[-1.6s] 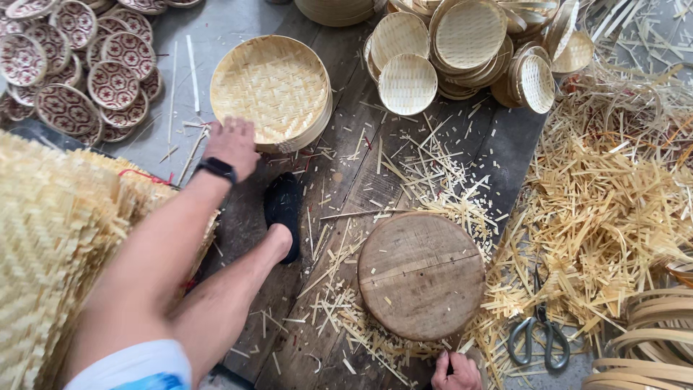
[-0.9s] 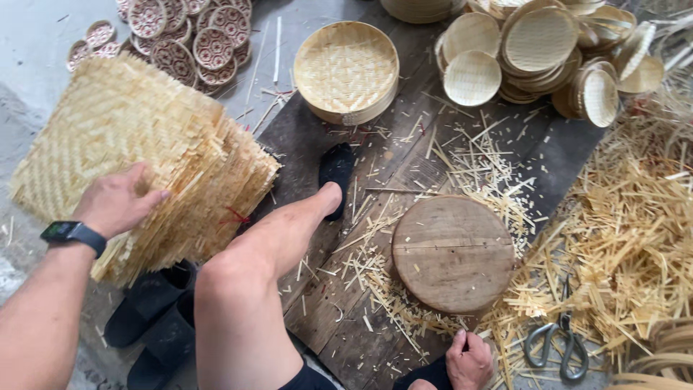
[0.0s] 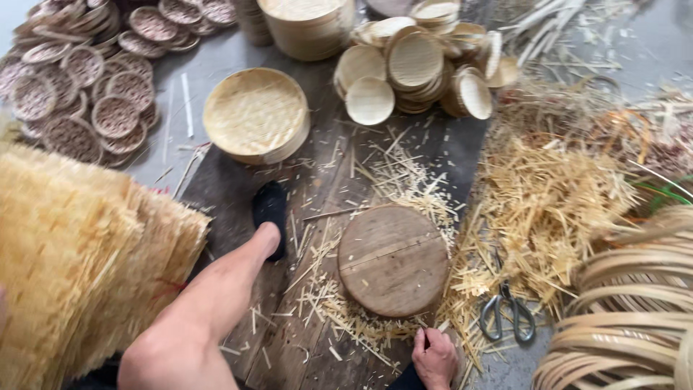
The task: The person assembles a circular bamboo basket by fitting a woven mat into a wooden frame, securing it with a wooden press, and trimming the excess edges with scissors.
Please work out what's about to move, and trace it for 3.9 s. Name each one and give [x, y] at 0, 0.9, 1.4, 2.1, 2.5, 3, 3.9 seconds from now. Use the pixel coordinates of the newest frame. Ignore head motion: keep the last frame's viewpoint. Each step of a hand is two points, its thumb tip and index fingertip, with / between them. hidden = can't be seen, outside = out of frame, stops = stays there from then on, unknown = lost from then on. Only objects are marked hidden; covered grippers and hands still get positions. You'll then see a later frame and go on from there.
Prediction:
woven bamboo mat: [43, 249] [401, 260] [393, 253] [411, 247] [397, 249] [391, 255] [398, 249]
left hand: [203, 215]/[199, 195] [354, 244]/[335, 214] [342, 246]/[331, 241] [364, 260]/[357, 262] [341, 245]/[325, 222] [372, 282]/[384, 245] [391, 297]/[388, 253]
right hand: [420, 331]/[425, 335] [437, 292]/[440, 290] [393, 280]/[411, 252] [390, 285]/[401, 256] [387, 281]/[396, 252] [449, 306]/[459, 275] outside

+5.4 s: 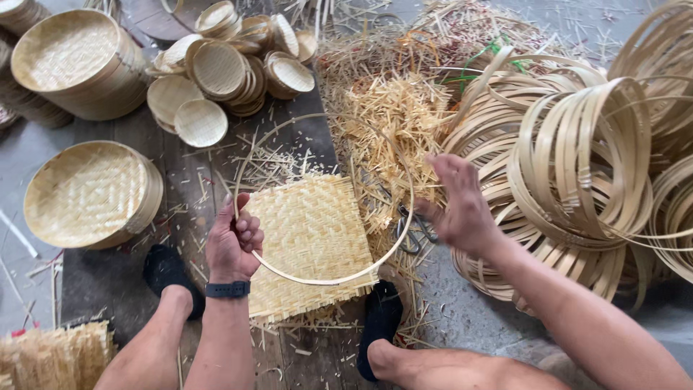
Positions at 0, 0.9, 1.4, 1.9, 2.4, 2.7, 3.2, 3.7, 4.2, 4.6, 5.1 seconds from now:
woven bamboo mat: [306, 247] [306, 247] [306, 247] [306, 247] [306, 247] [306, 247] [306, 247] [306, 247] [306, 247] [308, 225] [312, 217]
bamboo hoop: [324, 198] [318, 232] [289, 199] [283, 198] [303, 228] [304, 228] [305, 229] [312, 236] [313, 244] [310, 231] [314, 224]
left hand: [228, 199]/[247, 198] [244, 218]/[251, 229] [213, 222]/[225, 231] [204, 218]/[217, 227] [248, 241]/[243, 239] [256, 246]/[248, 245] [257, 250]/[249, 247] [261, 254]/[257, 252] [263, 262]/[260, 259] [303, 187]/[294, 170] [302, 179]/[303, 174]
right hand: [416, 199]/[426, 157] [380, 171]/[390, 194] [378, 195]/[353, 211] [369, 211]/[350, 222] [355, 214]/[359, 209] [355, 216]/[360, 210] [356, 213]/[360, 209] [362, 218]/[366, 213] [365, 225]/[369, 222] [296, 296]/[294, 257] [302, 245]/[303, 230]

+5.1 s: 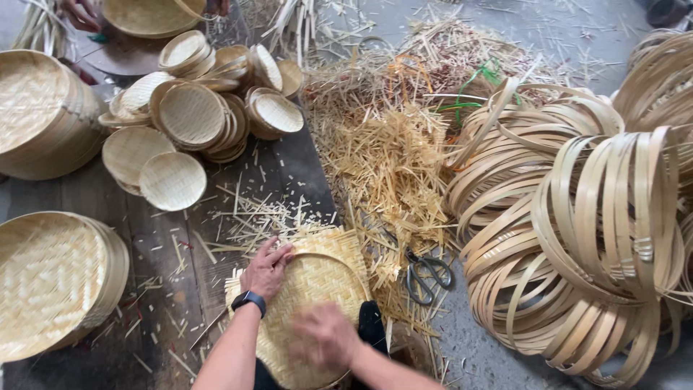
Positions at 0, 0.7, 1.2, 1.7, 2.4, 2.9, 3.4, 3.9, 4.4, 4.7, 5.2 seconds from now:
woven bamboo mat: [305, 309] [307, 300] [306, 317] [311, 328] [310, 328] [301, 351] [298, 319] [311, 324] [318, 323] [316, 323] [323, 319]
bamboo hoop: [309, 320] [308, 306] [306, 320] [311, 331] [311, 333] [303, 357] [298, 322] [311, 324] [319, 325] [316, 325] [323, 321]
metal scissors: [420, 265] [420, 265] [420, 265] [420, 265] [420, 265] [420, 265] [420, 265] [420, 265] [408, 267] [408, 263] [418, 290]
left hand: [288, 257]/[289, 248] [292, 247]/[285, 263] [292, 252]/[287, 266] [298, 256]/[291, 270] [250, 293]/[242, 298] [202, 359]/[203, 366] [224, 328]/[240, 327] [258, 322]/[248, 318] [325, 283]/[315, 264] [324, 285]/[311, 265] [337, 319]/[285, 310]
right hand: [296, 349]/[296, 327] [316, 242]/[317, 244] [327, 251]/[335, 276] [331, 256]/[337, 271] [354, 264]/[358, 269] [411, 280]/[425, 281] [356, 279]/[342, 288] [358, 285]/[355, 287] [400, 287]/[417, 272] [404, 297]/[426, 269] [424, 313]/[431, 307]

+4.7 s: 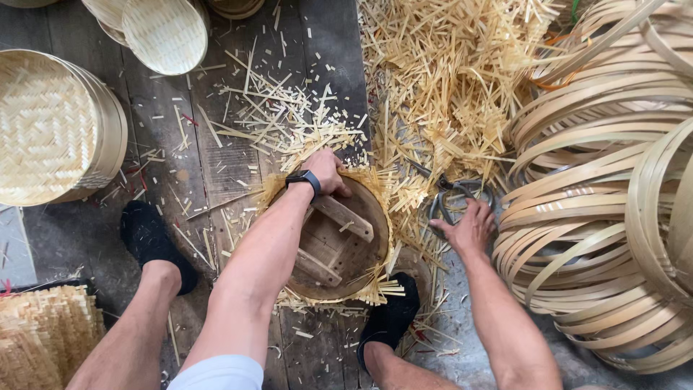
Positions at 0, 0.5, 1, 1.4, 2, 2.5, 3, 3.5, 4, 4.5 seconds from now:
woven bamboo mat: [330, 235] [338, 240] [335, 238] [326, 233] [323, 234] stops
bamboo hoop: [330, 237] [337, 241] [334, 238] [324, 233] [323, 234] stops
round wooden mold: [330, 236] [334, 237] [332, 234] [323, 229] [322, 231] stops
metal scissors: [449, 192] [449, 221] [460, 177] [426, 228] [390, 209] [382, 203] [376, 201] [380, 199] stops
left hand: [347, 195]/[337, 168] [353, 239]/[299, 216] [374, 212]/[305, 195] [356, 260]/[350, 209] [353, 265]/[353, 213] [336, 277]/[354, 228] [367, 247]/[327, 215] [358, 263]/[333, 218] [347, 280]/[340, 228] [328, 292]/[342, 238]
right hand: [432, 225]/[468, 202] [448, 245]/[458, 240] [460, 181]/[472, 185] [420, 246]/[440, 239] [398, 216]/[417, 210] [399, 209]/[410, 203] [395, 214]/[406, 203] [401, 210]/[407, 204] stops

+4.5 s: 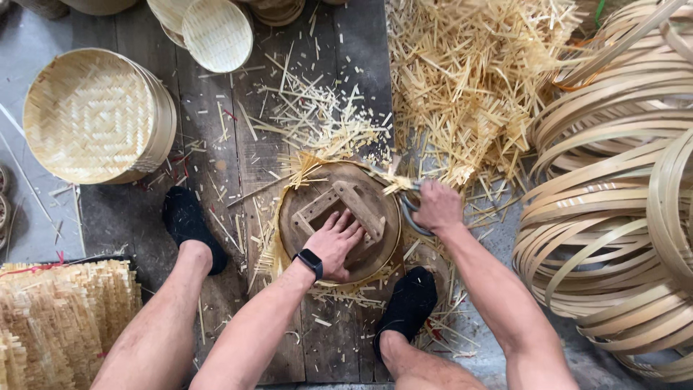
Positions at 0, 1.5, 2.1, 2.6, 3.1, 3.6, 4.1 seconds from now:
metal scissors: [404, 190] [405, 201] [408, 208] [400, 195] [403, 197] [405, 200] [409, 209]
left hand: [345, 277]/[361, 226] [357, 263]/[361, 208] [374, 226]/[335, 200] [371, 242]/[344, 202] [362, 256]/[350, 208] [347, 270]/[353, 217] [332, 277]/[355, 226]

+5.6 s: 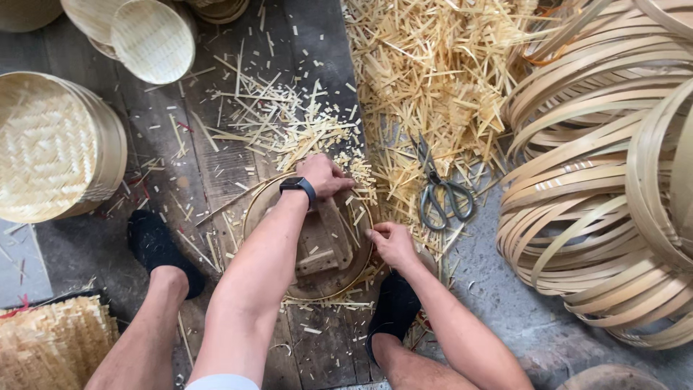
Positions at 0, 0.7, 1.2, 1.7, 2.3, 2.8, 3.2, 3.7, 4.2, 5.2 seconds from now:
woven bamboo mat: [307, 236] [307, 235] [307, 242] [311, 233] [312, 210] [307, 222] [346, 218] [231, 196] [300, 220] [20, 132]
bamboo hoop: [307, 236] [307, 235] [307, 242] [311, 233] [312, 210] [307, 222] [350, 222] [231, 196] [300, 220] [20, 132]
round wooden mold: [310, 236] [306, 235] [306, 240] [311, 231] [312, 208] [308, 215] [368, 231] [342, 225] [334, 285] [334, 285]
left hand: [351, 183]/[341, 180] [289, 172]/[277, 178] [260, 200]/[253, 203] [254, 256]/[254, 257] [300, 270]/[295, 269] [281, 252]/[269, 256] [332, 286]/[310, 240] [125, 198]/[157, 198] [249, 189]/[225, 182] [100, 206]/[102, 189]
right hand: [366, 231]/[373, 229] [365, 246]/[371, 244] [362, 252]/[368, 250] [364, 246]/[370, 239] [367, 235]/[370, 238] [316, 244]/[331, 212] [402, 218]/[357, 206] [386, 235]/[365, 222] [379, 269]/[374, 268] [370, 263]/[374, 266]

